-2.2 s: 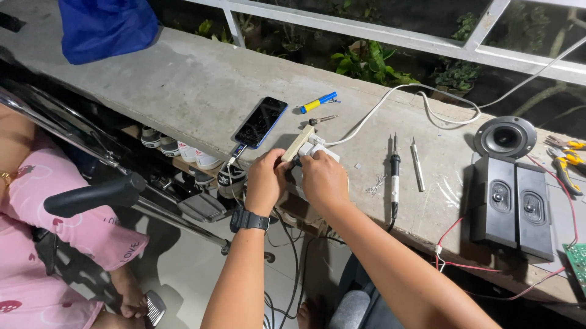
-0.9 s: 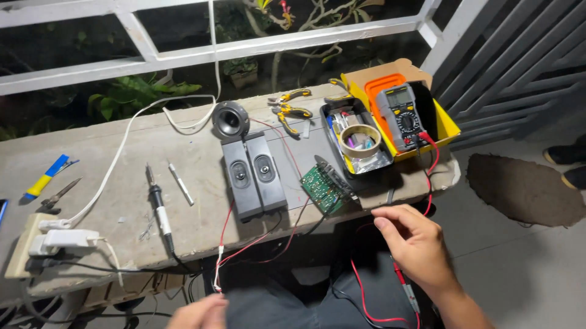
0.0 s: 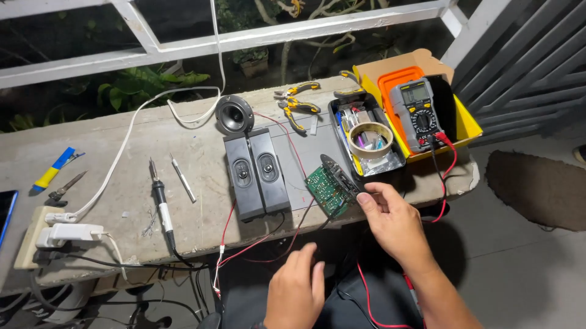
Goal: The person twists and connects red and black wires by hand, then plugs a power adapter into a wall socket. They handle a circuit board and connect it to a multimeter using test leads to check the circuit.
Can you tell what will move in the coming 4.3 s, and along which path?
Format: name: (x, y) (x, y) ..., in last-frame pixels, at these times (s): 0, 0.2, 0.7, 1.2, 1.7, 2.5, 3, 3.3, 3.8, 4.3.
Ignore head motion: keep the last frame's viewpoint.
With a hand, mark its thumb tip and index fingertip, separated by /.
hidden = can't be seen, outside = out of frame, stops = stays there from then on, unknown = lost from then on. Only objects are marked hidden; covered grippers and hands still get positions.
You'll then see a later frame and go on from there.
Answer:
left hand: (320, 266)/(315, 245) (324, 248)/(314, 232) (337, 248)/(331, 252) (336, 255)/(336, 230) (331, 254)/(335, 229) (336, 255)/(336, 234) (339, 260)/(339, 238) (337, 264)/(337, 239) (328, 269)/(326, 246) (322, 264)/(322, 244)
right hand: (361, 198)/(365, 190) (357, 202)/(366, 191) (360, 203)/(366, 195) (359, 202)/(366, 193) (359, 202)/(364, 195) (345, 204)/(360, 192) (359, 197)/(366, 195) (360, 198)/(365, 198) (342, 211)/(357, 199) (358, 220)/(359, 203)

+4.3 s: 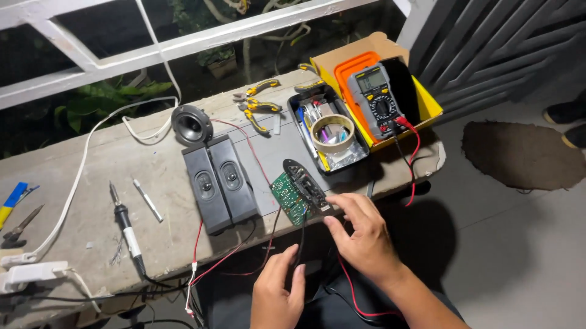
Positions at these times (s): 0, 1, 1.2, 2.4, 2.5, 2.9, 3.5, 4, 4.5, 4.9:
left hand: (300, 266)/(298, 247) (325, 213)/(293, 158) (324, 216)/(286, 151) (321, 214)/(295, 156) (321, 213)/(295, 157) (319, 213)/(294, 159) (335, 287)/(345, 283) (346, 304)/(364, 320) (351, 313)/(341, 321) (347, 292)/(345, 311)
right hand: (328, 218)/(327, 200) (311, 163)/(310, 157) (301, 165)/(308, 161) (336, 219)/(331, 195) (330, 221)/(325, 197) (330, 218)/(330, 206) (374, 195)/(368, 190) stops

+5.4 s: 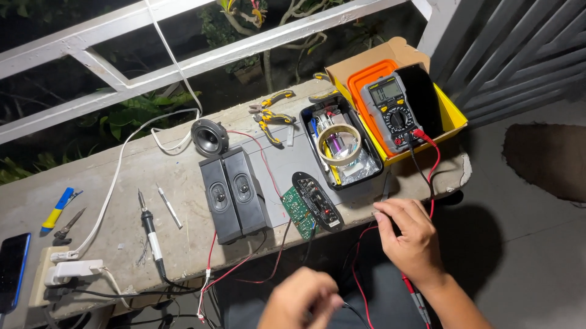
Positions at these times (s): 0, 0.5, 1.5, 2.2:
left hand: (338, 296)/(335, 294) (309, 180)/(302, 180) (305, 176)/(295, 181) (303, 177)/(296, 182)

